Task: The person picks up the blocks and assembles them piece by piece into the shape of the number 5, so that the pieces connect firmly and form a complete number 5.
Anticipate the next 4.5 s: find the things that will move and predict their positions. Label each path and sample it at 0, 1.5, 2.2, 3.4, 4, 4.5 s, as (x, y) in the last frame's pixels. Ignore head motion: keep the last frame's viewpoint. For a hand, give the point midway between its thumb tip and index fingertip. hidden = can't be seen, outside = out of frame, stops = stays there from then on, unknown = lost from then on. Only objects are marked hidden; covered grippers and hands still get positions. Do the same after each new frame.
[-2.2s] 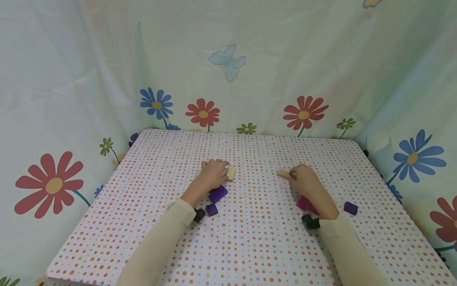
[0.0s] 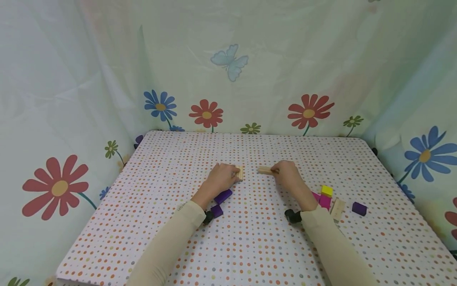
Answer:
left hand: (250, 173) (251, 170) (233, 171) (227, 186) stops
right hand: (283, 172) (276, 170) (298, 170) (346, 194) (348, 202) (350, 200)

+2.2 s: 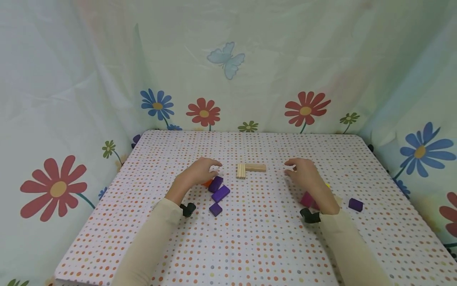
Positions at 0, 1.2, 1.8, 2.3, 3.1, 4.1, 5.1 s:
natural wooden block: (338, 202) (332, 208) (332, 207) (333, 207) (294, 189) (277, 196) (269, 191)
dark purple rectangular block: (216, 184) (216, 184) (216, 184) (216, 183) (231, 180) (237, 189) (240, 187)
left hand: (230, 170) (225, 184) (225, 184) (225, 183) (239, 181) (246, 187) (247, 193)
right hand: (295, 168) (343, 191) (345, 198) (347, 197) (300, 179) (289, 190) (286, 194)

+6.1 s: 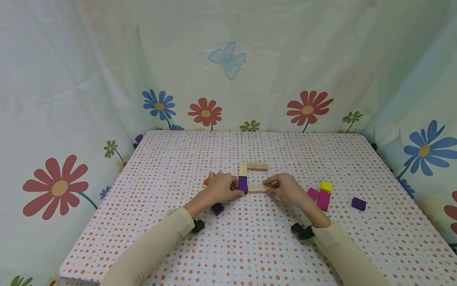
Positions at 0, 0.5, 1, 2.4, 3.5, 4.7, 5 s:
yellow cube: (326, 188) (326, 188) (326, 188) (326, 188) (325, 186) (295, 174) (285, 172)
left hand: (250, 192) (250, 192) (250, 191) (257, 184) (258, 189) stops
right hand: (275, 188) (274, 187) (274, 185) (329, 177) (337, 185) (306, 174) (298, 173)

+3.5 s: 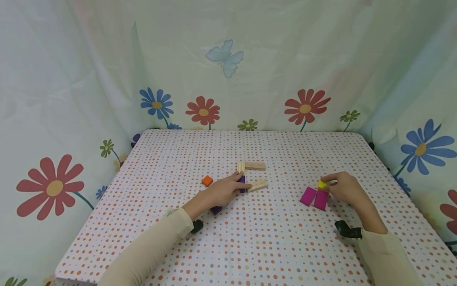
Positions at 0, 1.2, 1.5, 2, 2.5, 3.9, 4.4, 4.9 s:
yellow cube: (323, 185) (293, 173) (283, 171) (272, 168) stops
right hand: (335, 184) (304, 173) (296, 172) (284, 169) (280, 167) unknown

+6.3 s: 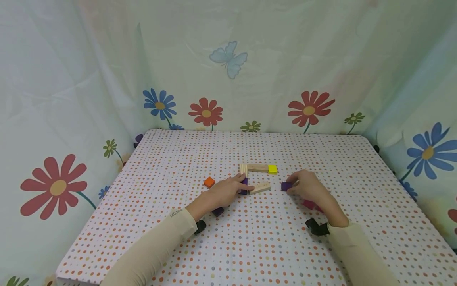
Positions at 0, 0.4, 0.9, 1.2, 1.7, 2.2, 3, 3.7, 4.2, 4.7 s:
short dark purple block: (286, 187) (280, 185) (276, 185) stops
magenta rectangular block: (309, 203) (309, 203) (309, 203) (309, 203) (309, 203) (310, 198) (285, 204) (285, 205) (282, 202) (279, 200)
right hand: (298, 188) (291, 187) (287, 187) (295, 183) (318, 193) (316, 198) (292, 206) (296, 207) (293, 204) (289, 203)

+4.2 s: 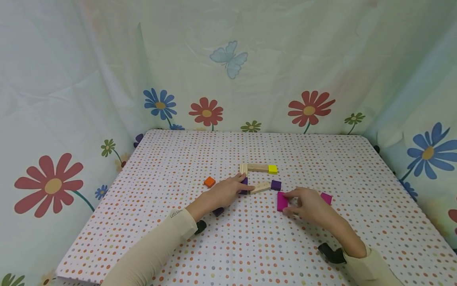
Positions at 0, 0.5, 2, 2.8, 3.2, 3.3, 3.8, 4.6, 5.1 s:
magenta rectangular block: (326, 199) (326, 199) (326, 199) (316, 204) (297, 216) (296, 217) (296, 218) (282, 221) (278, 218)
right hand: (293, 204) (289, 203) (323, 199) (321, 204) (302, 216) (301, 217) (305, 221) (293, 223) (289, 220)

